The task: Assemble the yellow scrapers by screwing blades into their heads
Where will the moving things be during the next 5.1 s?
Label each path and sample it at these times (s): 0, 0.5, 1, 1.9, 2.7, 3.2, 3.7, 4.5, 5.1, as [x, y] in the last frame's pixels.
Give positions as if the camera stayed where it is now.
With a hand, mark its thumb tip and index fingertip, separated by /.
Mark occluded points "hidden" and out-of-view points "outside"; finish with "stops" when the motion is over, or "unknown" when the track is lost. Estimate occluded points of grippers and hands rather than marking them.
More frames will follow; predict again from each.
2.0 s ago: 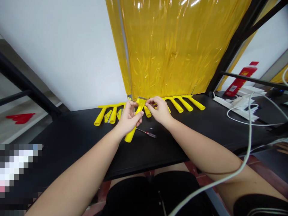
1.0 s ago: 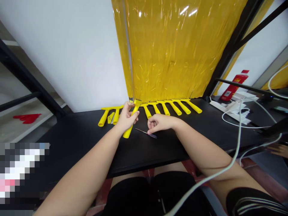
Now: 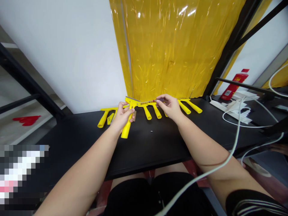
yellow scraper with fitted blade: [129, 118] [129, 119] [130, 119] [130, 118] [131, 118] [130, 119] [129, 116] [129, 118] [135, 124]
small screwdriver: [152, 102] [151, 103] [151, 103] hidden [150, 105] [148, 107] [147, 109] [148, 128] [152, 109]
small silver screw: [151, 131] [151, 131] [151, 131] [151, 131] [151, 131] [151, 131] [151, 131] [140, 130] hidden
left hand: [136, 110]/[127, 105] [137, 110]/[129, 106] [137, 110]/[129, 106] [138, 112]/[131, 108] [139, 112]/[131, 108] [138, 111]/[130, 107] [138, 112]/[131, 107] [136, 110]/[129, 106] [146, 117]/[141, 112]

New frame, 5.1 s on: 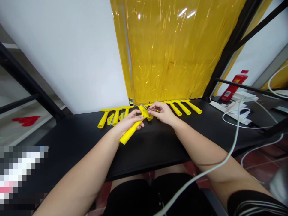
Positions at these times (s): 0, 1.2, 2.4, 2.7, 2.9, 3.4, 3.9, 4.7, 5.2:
yellow scraper with fitted blade: [135, 125] [132, 122] [132, 122] [132, 122] [131, 121] [132, 123] [131, 122] [124, 115] [121, 116]
small screwdriver: [152, 110] [151, 105] [151, 106] [151, 107] [150, 106] [152, 107] [149, 107] [143, 112] [144, 131]
left hand: [146, 118]/[141, 113] [140, 113]/[134, 109] [141, 113]/[136, 110] [141, 113]/[136, 110] [140, 113]/[135, 109] [141, 114]/[136, 110] [140, 113]/[135, 109] [130, 108]/[125, 101] [121, 109]/[121, 104]
right hand: [148, 112]/[149, 111] [152, 109]/[151, 107] [154, 103]/[155, 108] [153, 105]/[155, 110] [152, 107]/[154, 109] [152, 106]/[154, 109] [151, 106]/[155, 112] [146, 113]/[149, 118] [147, 129]/[146, 127]

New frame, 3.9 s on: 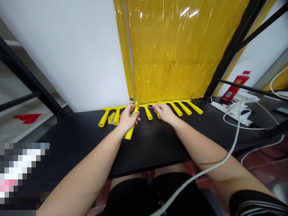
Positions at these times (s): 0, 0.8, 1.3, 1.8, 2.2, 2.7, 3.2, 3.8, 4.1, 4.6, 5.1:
yellow scraper with fitted blade: [132, 121] [126, 113] [122, 115] [129, 114] [127, 116] [136, 112] [140, 112] stops
small screwdriver: [150, 106] [145, 111] [144, 130] stops
left hand: [141, 112]/[136, 108] [131, 107]/[126, 100] [122, 108]/[122, 103] [133, 109]/[129, 105] [131, 114]/[127, 108] [139, 112]/[138, 107] [140, 111]/[141, 107] [143, 114]/[142, 112] [142, 112]/[141, 111] [131, 114]/[127, 110] [128, 112]/[124, 109]
right hand: [152, 105]/[156, 111] [147, 112]/[150, 117] [147, 128]/[146, 127] [142, 123]/[142, 122] [146, 121]/[145, 116] [149, 122]/[146, 119] [148, 122]/[145, 119] [148, 122]/[145, 119] [147, 122]/[145, 116] [141, 123]/[138, 117] [140, 124]/[137, 118]

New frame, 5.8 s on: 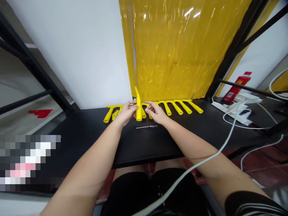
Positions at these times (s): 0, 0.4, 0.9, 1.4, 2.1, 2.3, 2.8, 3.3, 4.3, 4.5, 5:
small screwdriver: [148, 127] [148, 127] [148, 127] [147, 127] [158, 111] [153, 110] [145, 109] [133, 127] stops
yellow scraper handle: [139, 106] [156, 108] [164, 103] [152, 118] [166, 113] [164, 112] [156, 111] [160, 109] [136, 110] stops
yellow clamp plate: [134, 114] [134, 114] [134, 115] [134, 126] [145, 129] [148, 128] [148, 128] [148, 128] [158, 129] [157, 125] [161, 125]
metal scraper blade: [137, 114] [137, 114] [136, 115] [136, 125] [149, 128] [151, 128] stops
left hand: [140, 107]/[137, 103] [137, 111]/[139, 110] [135, 116]/[136, 116] [132, 128]/[135, 126] [145, 131]/[146, 129] [152, 124]/[152, 121] [149, 110]/[147, 113] [134, 130]/[132, 125] [138, 112]/[140, 110] [138, 113]/[139, 112] [139, 113]/[139, 113]
right hand: [146, 110]/[144, 104] [152, 106]/[152, 103] [160, 103]/[163, 98] [154, 124]/[155, 121] [160, 116]/[158, 112] [157, 114]/[157, 111] [150, 114]/[152, 109] [155, 108]/[159, 105] [156, 131]/[152, 129] [161, 128]/[156, 126] [163, 125]/[159, 124]

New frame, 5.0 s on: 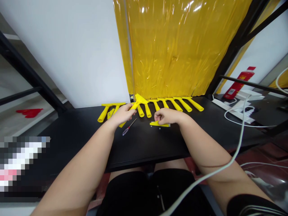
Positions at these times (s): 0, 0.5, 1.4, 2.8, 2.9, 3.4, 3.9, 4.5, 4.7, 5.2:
yellow scraper handle: [132, 109] [133, 109] [133, 108] [134, 110] [135, 110] [134, 110] [138, 113] stops
yellow clamp plate: [159, 124] [157, 123] [167, 120] stops
metal scraper blade: [149, 128] [149, 128] [149, 128] [161, 122] [161, 123] [158, 113] [156, 110] stops
left hand: [135, 112]/[135, 112] [135, 112]/[135, 112] [135, 112]/[134, 111] [137, 114]/[135, 112] [137, 114]/[135, 112] [134, 114]/[134, 111] [136, 117]/[140, 112] stops
right hand: [161, 124]/[157, 123] [158, 121]/[156, 120] [169, 120]/[165, 118] [164, 122]/[159, 121] [163, 122]/[159, 121] [159, 115]/[157, 113] [153, 110]/[155, 108] [155, 108]/[155, 107] [155, 108]/[157, 106] [156, 107]/[157, 105]

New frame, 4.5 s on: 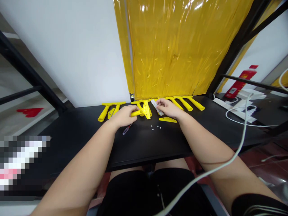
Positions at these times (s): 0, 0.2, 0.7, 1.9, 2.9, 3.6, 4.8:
yellow clamp plate: [168, 119] [168, 119] [168, 119] [168, 119] hidden [168, 120] [147, 114]
metal scraper blade: [157, 107] [157, 107] [158, 107] [150, 111] [151, 112] [148, 113] [148, 118]
left hand: [136, 117]/[140, 111] [136, 117]/[140, 112] [135, 118]/[140, 112] [139, 116]/[140, 112] [144, 117]/[151, 111] [141, 118]/[147, 111] [141, 120]/[146, 111]
right hand: [156, 107]/[156, 106] [156, 107]/[158, 105] [156, 107]/[157, 104] [151, 115]/[151, 110] [149, 116]/[150, 114] [168, 122]/[166, 119] [148, 114]/[150, 111]

